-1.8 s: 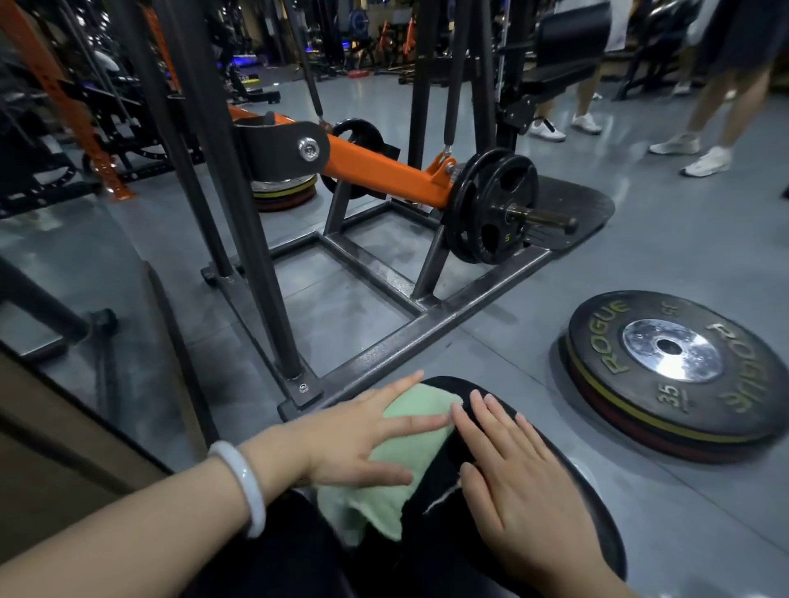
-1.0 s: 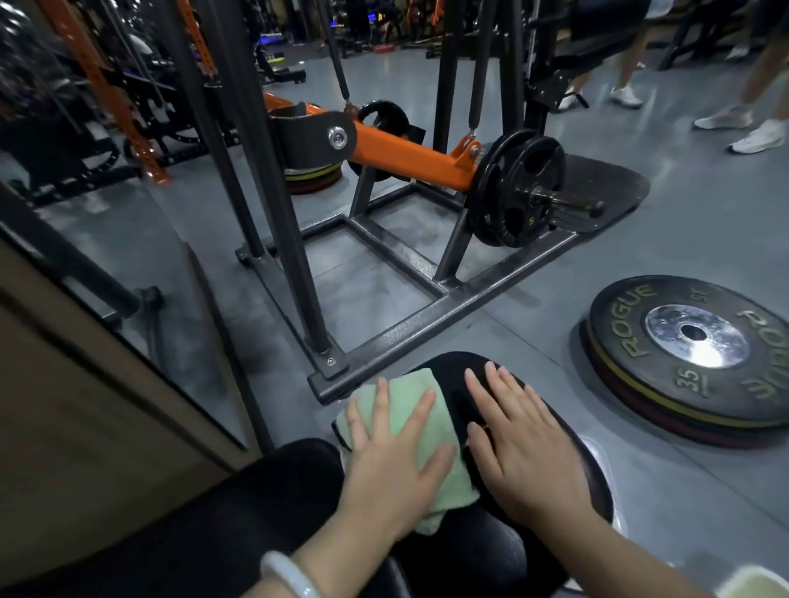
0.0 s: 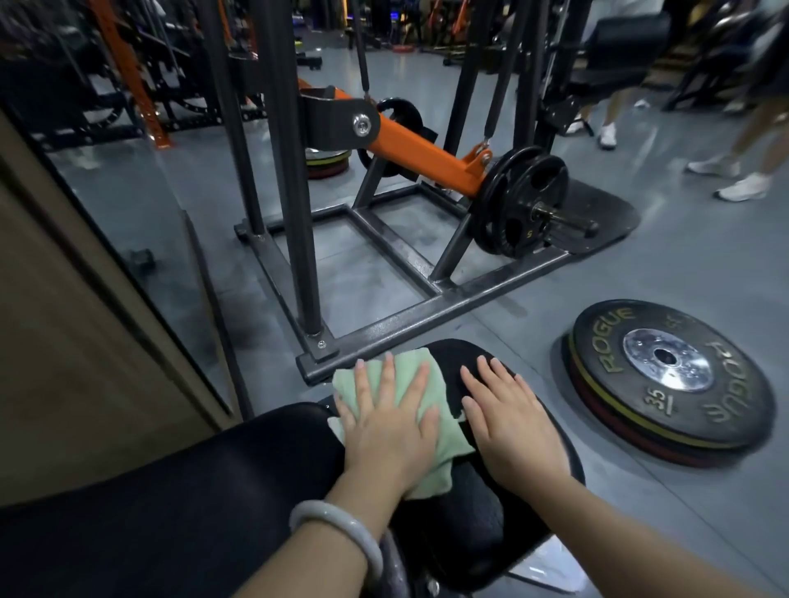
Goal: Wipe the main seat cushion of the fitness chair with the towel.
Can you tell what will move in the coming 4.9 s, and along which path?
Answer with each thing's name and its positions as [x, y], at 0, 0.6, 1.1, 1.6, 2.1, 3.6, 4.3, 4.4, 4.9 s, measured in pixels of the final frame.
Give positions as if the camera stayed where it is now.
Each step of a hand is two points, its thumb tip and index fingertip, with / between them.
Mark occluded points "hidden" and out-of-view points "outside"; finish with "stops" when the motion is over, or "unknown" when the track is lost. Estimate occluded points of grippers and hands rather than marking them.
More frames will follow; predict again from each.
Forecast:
light green towel: [397, 417] [409, 443] [400, 462] [449, 498] [460, 430] [343, 562] [267, 523] [247, 503] [257, 499]
left hand: [437, 400]/[428, 356] [443, 431]/[428, 383] [269, 596]/[250, 522] [270, 597]/[256, 530] [270, 594]/[260, 530] outside/[116, 585] outside outside outside
right hand: [475, 398]/[464, 356] [473, 397]/[461, 357] [391, 407]/[394, 356] [413, 509]/[412, 479] [432, 413]/[445, 374] [291, 560]/[310, 511] [196, 525]/[225, 442] [168, 500]/[208, 424] [184, 502]/[210, 426]

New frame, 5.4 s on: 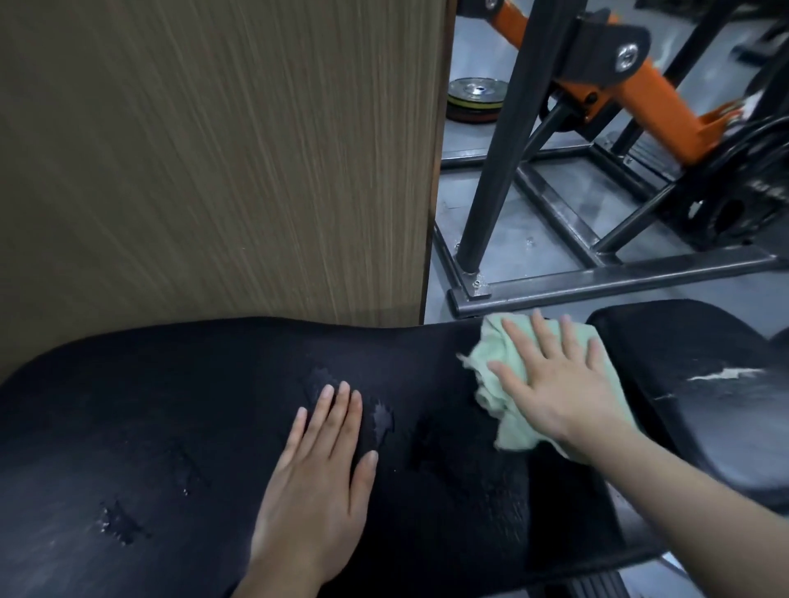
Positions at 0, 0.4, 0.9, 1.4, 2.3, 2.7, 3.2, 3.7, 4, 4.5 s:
light green towel: [547, 385] [528, 419] [479, 439] [540, 383] [464, 394] [554, 408] [532, 460] [438, 458] [462, 486] [523, 440]
left hand: [366, 443]/[351, 399] [365, 441]/[345, 396] [365, 442]/[341, 396] [369, 442]/[345, 392] [364, 441]/[335, 387] [365, 442]/[336, 389] [367, 442]/[339, 386] [349, 440]/[320, 380] [307, 480]/[269, 435] [299, 500]/[269, 453]
right hand: [495, 358]/[508, 310] [484, 420]/[462, 358] [423, 435]/[415, 374] [486, 359]/[497, 311] [413, 383]/[417, 327] [502, 383]/[519, 333] [476, 421]/[509, 370] [370, 444]/[385, 384] [402, 483]/[402, 404] [465, 417]/[489, 360]

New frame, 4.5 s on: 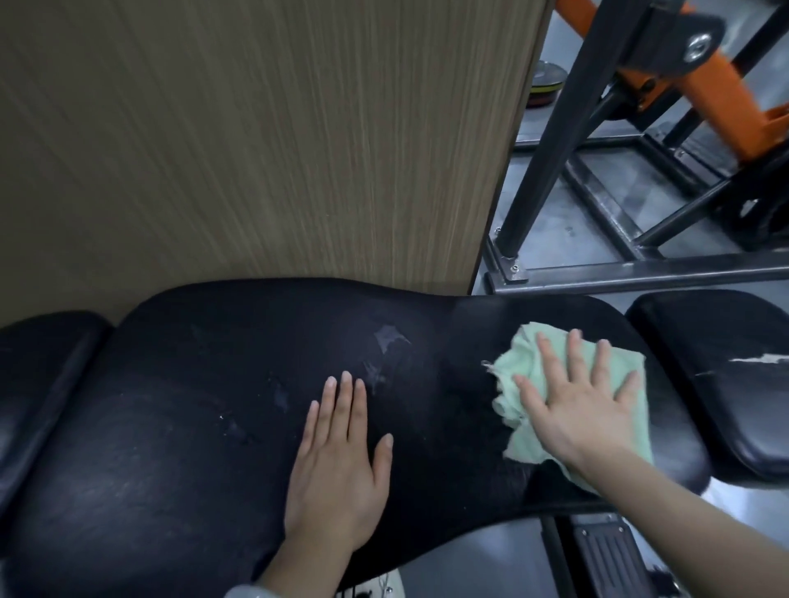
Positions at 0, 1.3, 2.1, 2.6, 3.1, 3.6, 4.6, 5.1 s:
light green towel: [572, 397] [510, 426] [421, 340] [500, 364] [542, 352] [442, 378] [470, 419] [593, 425]
right hand: [521, 374]/[544, 329] [459, 423]/[456, 379] [374, 333]/[379, 288] [463, 362]/[452, 316] [496, 330]/[517, 293] [397, 380]/[396, 326] [420, 408]/[425, 353] [548, 405]/[554, 351]

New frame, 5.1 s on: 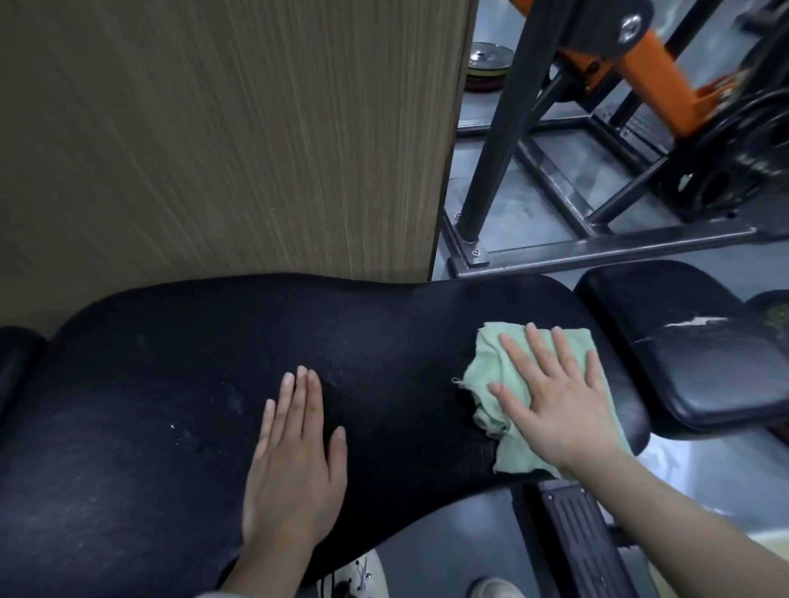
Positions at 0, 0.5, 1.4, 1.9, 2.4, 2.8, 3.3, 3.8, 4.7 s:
light green towel: [542, 397] [521, 420] [542, 341] [392, 337] [467, 345] [552, 339] [428, 376] [533, 391] [423, 411]
right hand: [500, 382]/[505, 330] [481, 389]/[516, 351] [498, 325]/[506, 284] [346, 337]/[349, 289] [426, 348]/[422, 296] [513, 318]/[538, 287] [381, 373]/[390, 316] [494, 384]/[493, 329] [367, 405]/[379, 362]

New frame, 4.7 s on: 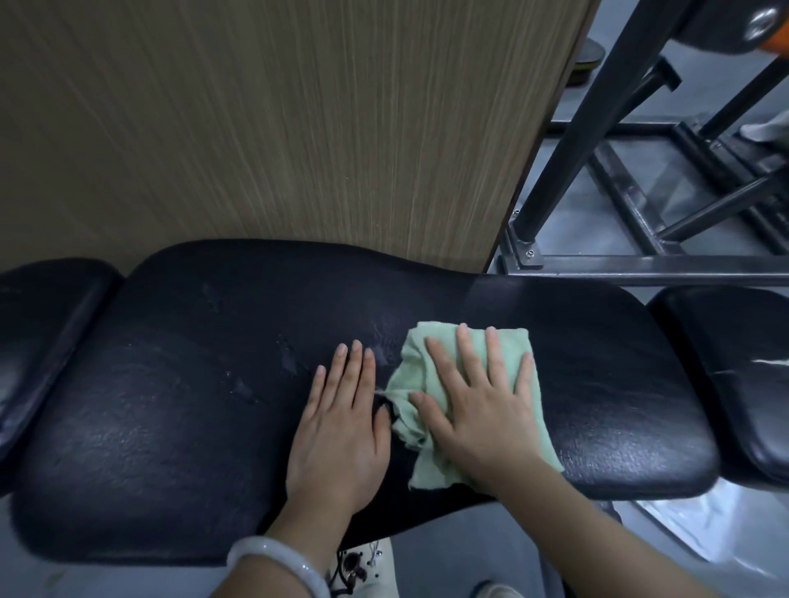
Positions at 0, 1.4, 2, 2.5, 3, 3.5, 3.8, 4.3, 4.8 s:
light green towel: [471, 404] [484, 371] [429, 367] [328, 351] [278, 321] [233, 283] [201, 276] [244, 285] [365, 295]
left hand: [378, 403]/[359, 356] [381, 404]/[359, 359] [215, 392]/[184, 349] [184, 401]/[160, 350] [179, 397]/[165, 352] [190, 409]/[173, 357] [197, 414]/[179, 360] [191, 411]/[175, 357] [180, 399]/[169, 356]
right hand: [416, 388]/[430, 347] [444, 371]/[438, 314] [375, 350]/[389, 298] [265, 341]/[285, 288] [214, 311]/[228, 266] [177, 282]/[173, 247] [144, 282]/[129, 253] [188, 278]/[187, 247] [316, 273]/[332, 240]

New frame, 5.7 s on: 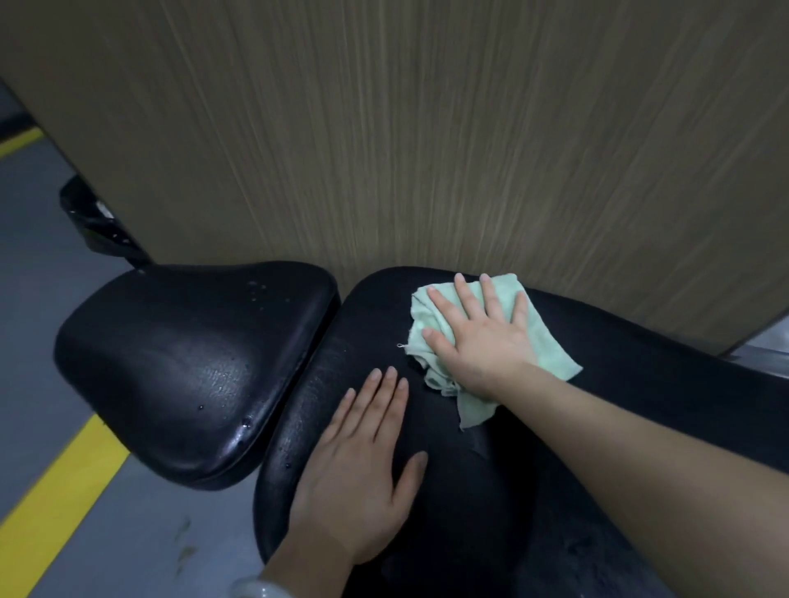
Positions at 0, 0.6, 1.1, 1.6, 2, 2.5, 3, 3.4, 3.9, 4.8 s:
light green towel: [483, 345] [466, 356] [606, 516] [725, 445] [567, 473] [692, 509] [570, 478] [740, 576] [592, 453] [713, 538]
right hand: [429, 324]/[433, 283] [420, 364]/[393, 321] [531, 488]/[522, 436] [646, 390]/[671, 349] [497, 445]/[505, 393] [616, 454]/[626, 387] [497, 447]/[508, 390] [642, 517]/[644, 449] [519, 407]/[544, 352] [634, 485]/[634, 407]

